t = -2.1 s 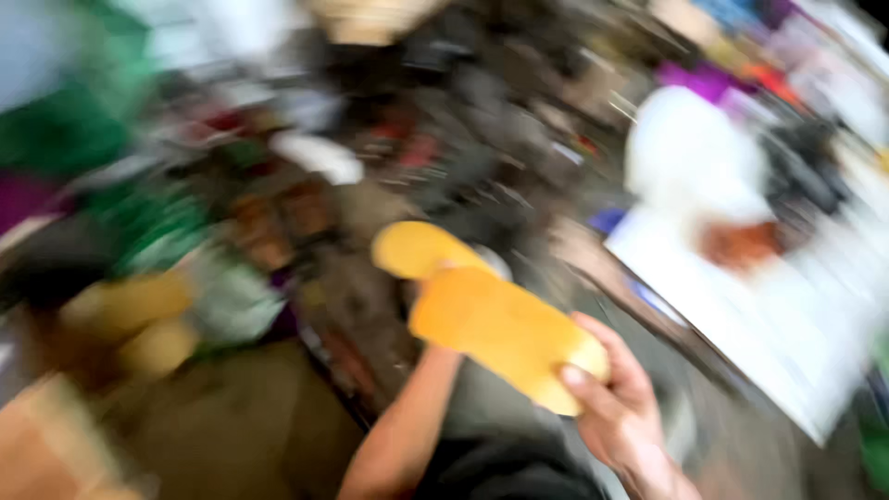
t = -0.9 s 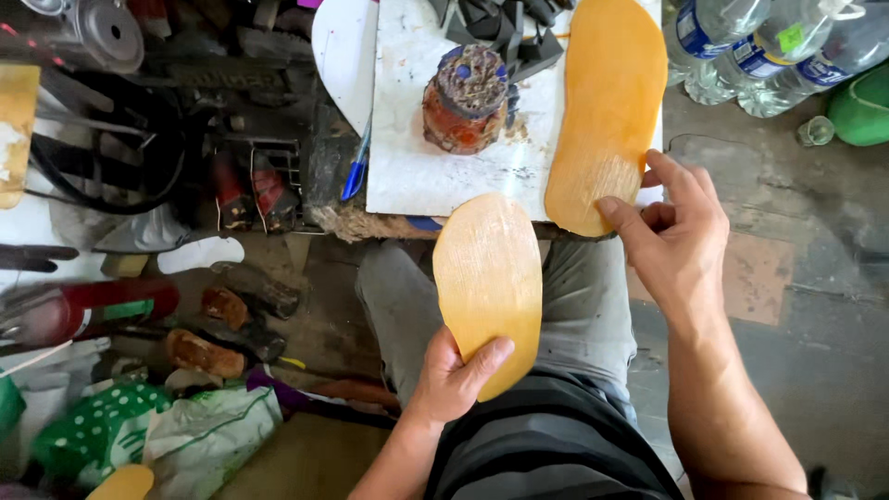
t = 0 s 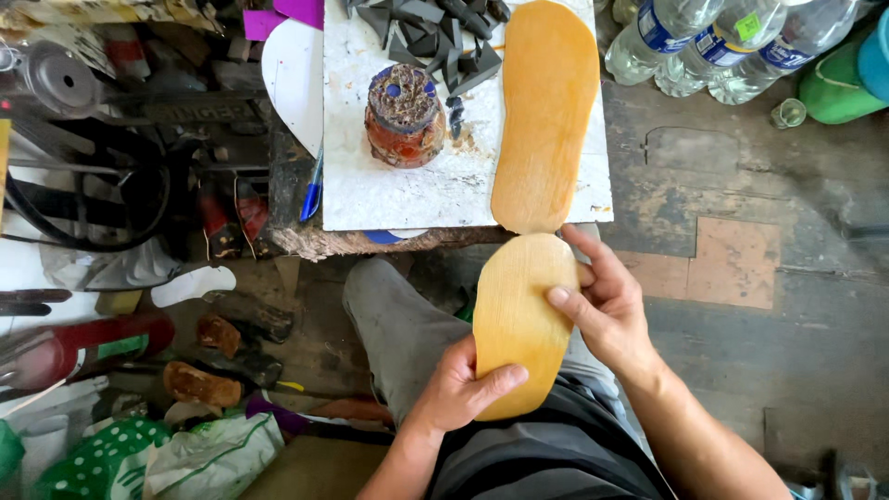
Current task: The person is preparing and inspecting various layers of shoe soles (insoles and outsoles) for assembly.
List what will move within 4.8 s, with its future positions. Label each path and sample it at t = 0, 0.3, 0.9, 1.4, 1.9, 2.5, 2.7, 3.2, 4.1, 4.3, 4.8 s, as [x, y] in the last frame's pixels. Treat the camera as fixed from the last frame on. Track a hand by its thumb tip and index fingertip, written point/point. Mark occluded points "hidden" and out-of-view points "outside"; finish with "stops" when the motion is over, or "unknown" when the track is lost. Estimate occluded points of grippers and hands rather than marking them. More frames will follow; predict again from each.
tan rubber sole: [524, 324] [520, 317] [288, 272] [317, 164] [353, 144] [353, 144] [353, 144] [352, 149] [367, 138] [370, 143] [370, 147]
crusty glue jar with blue lid: [404, 117] [404, 117] [404, 117] [447, 180] [449, 181] [455, 175] [457, 174] [454, 172] [510, 75] outside outside
bunch of dark foam scraps: [428, 35] [428, 35] [428, 35] [428, 35] outside outside outside outside stops
left hand: [519, 370]/[518, 352] [507, 372]/[501, 311] [294, 308]/[267, 254] [315, 167]/[240, 108] [472, 98]/[491, 6] outside outside [377, 130]/[337, 84] [406, 190]/[351, 139] [409, 213]/[356, 164] [418, 228]/[363, 182]
right hand: [558, 293]/[567, 229] [554, 287]/[588, 221] [366, 182]/[404, 24] [424, 232]/[461, 111] [424, 227]/[473, 102] [435, 223]/[481, 104] [439, 228]/[484, 106] [462, 224]/[491, 74] [487, 124]/outside outside outside

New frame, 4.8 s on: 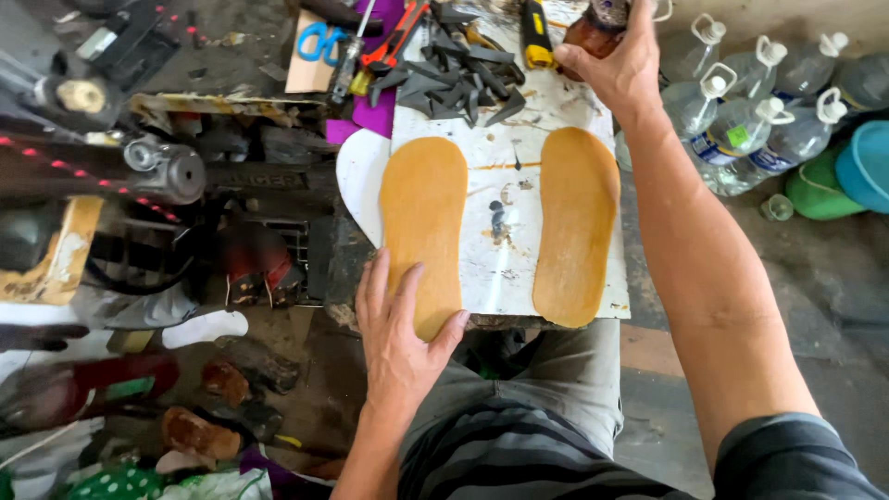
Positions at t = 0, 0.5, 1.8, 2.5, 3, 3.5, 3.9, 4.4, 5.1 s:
crusty glue jar with blue lid: [597, 31] [586, 59] stops
dark grey foam sole: hidden hidden [319, 254] [319, 254] [325, 263] [322, 303] [288, 330] [225, 330] [197, 335]
dark grey foam sole: hidden hidden [362, 279] [362, 279] [362, 279] [362, 279] [362, 279] [362, 279] [336, 284]
left hand: [463, 311]/[419, 268] [475, 341]/[436, 287] [373, 383]/[347, 367] [249, 323]/[250, 317] [234, 352]/[236, 343] [251, 344]/[229, 356] [256, 360]/[242, 349] [251, 353]/[229, 355] [218, 337]/[206, 358]
right hand: [562, 49]/outside [593, 160]/[669, 99] [602, 221]/[597, 215] [332, 308]/[334, 308] [326, 261]/[333, 257] [323, 288]/[328, 289] [315, 314]/[320, 318] [298, 292]/[290, 302] [338, 302]/[341, 300]

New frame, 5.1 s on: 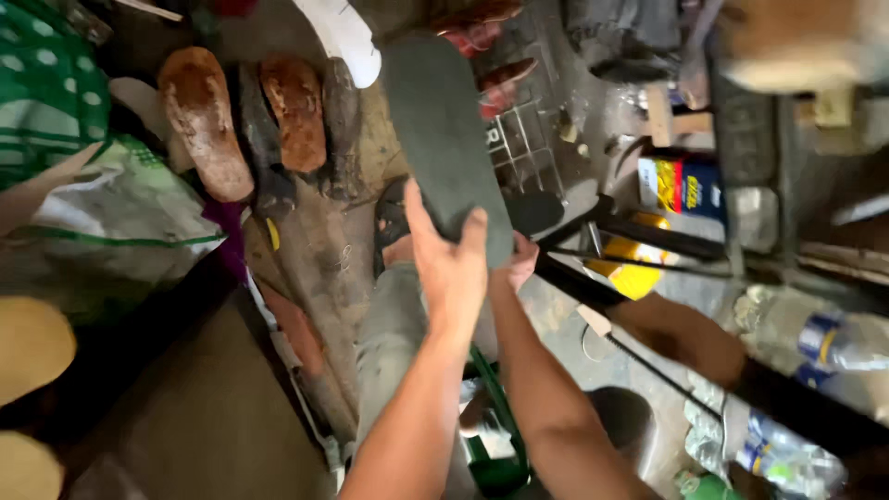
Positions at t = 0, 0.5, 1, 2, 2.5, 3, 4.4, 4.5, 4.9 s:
dark grey foam sole: [444, 146] [551, 298] outside outside outside outside outside outside outside
dark grey foam sole: [521, 215] outside outside outside stops
left hand: [483, 210]/[410, 178] [563, 400]/[510, 330] outside outside outside outside outside outside outside
right hand: [504, 237]/[506, 236] outside outside outside outside outside outside outside outside

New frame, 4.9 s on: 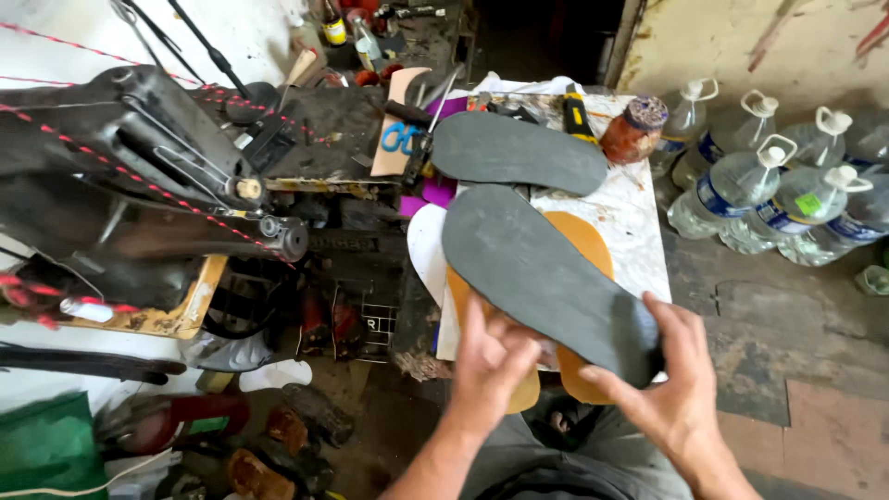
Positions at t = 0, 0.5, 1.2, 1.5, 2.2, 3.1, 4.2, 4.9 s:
dark grey foam sole: [546, 281] [321, 109] [314, 138] stops
dark grey foam sole: [517, 153] [517, 153] [517, 153] [524, 148] [375, 101] [371, 120] stops
left hand: [537, 340]/[502, 276] [325, 136]/[285, 118] [497, 200]/[527, 108] [486, 191]/[515, 110] [398, 107]/[364, 82] [530, 366]/[520, 324] [482, 312]/[484, 299] [483, 316]/[484, 302]
right hand: [588, 376]/[651, 294] [632, 327]/[655, 288] [636, 327]/[643, 299] [639, 329]/[645, 306] [642, 326]/[643, 310] [569, 333]/[584, 306] [494, 111]/[495, 106] [514, 106]/[531, 103]

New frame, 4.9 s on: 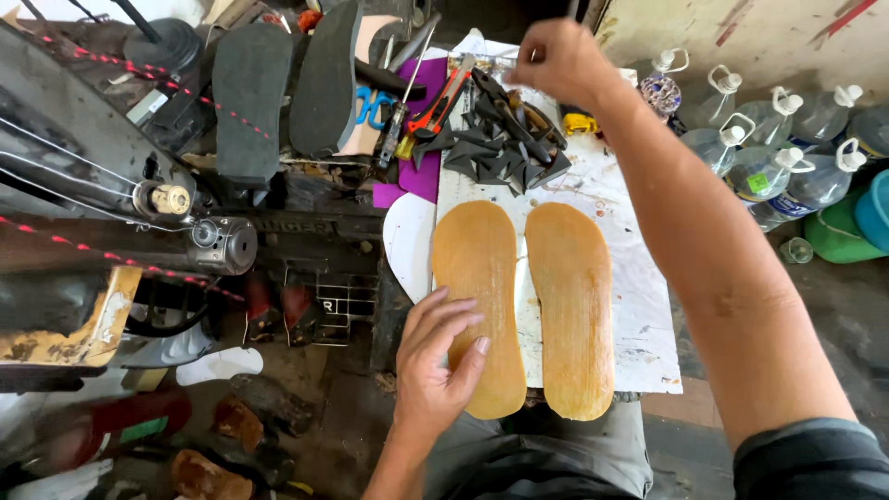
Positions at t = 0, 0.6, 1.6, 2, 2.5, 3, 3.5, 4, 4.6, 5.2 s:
bunch of dark foam scraps: [497, 146] [497, 146] [522, 152] [523, 156] [524, 155] [510, 147] [483, 148] [479, 149] [474, 147] [484, 142]
black-handled pliers: [503, 111] [503, 111] [501, 113] [508, 131] [511, 116] [487, 83] stops
left hand: [483, 339]/[482, 319] [483, 338]/[481, 319] [526, 116]/[495, 116] [503, 137]/[517, 121] [505, 122]/[511, 94] [461, 90]/[462, 68] [426, 158]/[438, 126] [439, 157]/[452, 140] [434, 149]/[441, 139] [448, 140]/[452, 114]
right hand: [503, 73]/[522, 71] [525, 99]/[528, 94] [548, 139]/[535, 130] [557, 135]/[545, 124] [574, 131]/[562, 125] [518, 180]/[531, 121] [478, 194]/[483, 116] [461, 203]/[456, 124] [459, 184]/[458, 127] [460, 173]/[454, 130]

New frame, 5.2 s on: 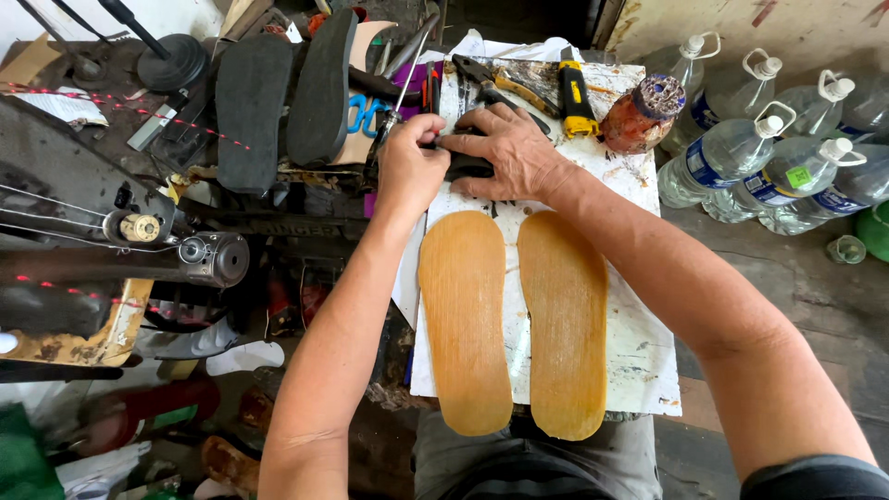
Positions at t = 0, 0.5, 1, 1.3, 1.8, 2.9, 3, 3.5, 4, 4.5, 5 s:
bunch of dark foam scraps: [469, 156] [473, 152] [502, 87] [546, 68] [730, 117] [818, 417] [812, 419] [784, 429] [805, 493] [817, 463] [883, 305]
few small grey foam offcuts: hidden hidden [522, 174] [522, 174] [535, 163] [486, 165] [481, 164] [493, 167] [506, 171] [509, 162] outside
left hand: [441, 150]/[444, 124] [438, 150]/[443, 127] [455, 163]/[460, 138] [533, 216]/[534, 105] [531, 171]/[523, 148] [499, 153]/[471, 148] [505, 183]/[478, 154] [518, 100]/[510, 105] [500, 174]/[514, 141] [491, 183]/[492, 178] outside
right hand: [452, 185]/[445, 141] [459, 173]/[450, 141] [475, 87]/[475, 68] [537, 41]/[534, 30] [756, 71]/[718, 61] [856, 403]/[820, 373] [845, 404]/[804, 379] [815, 414]/[769, 388] [839, 484]/[804, 456] [851, 449]/[817, 424] outside/[849, 272]

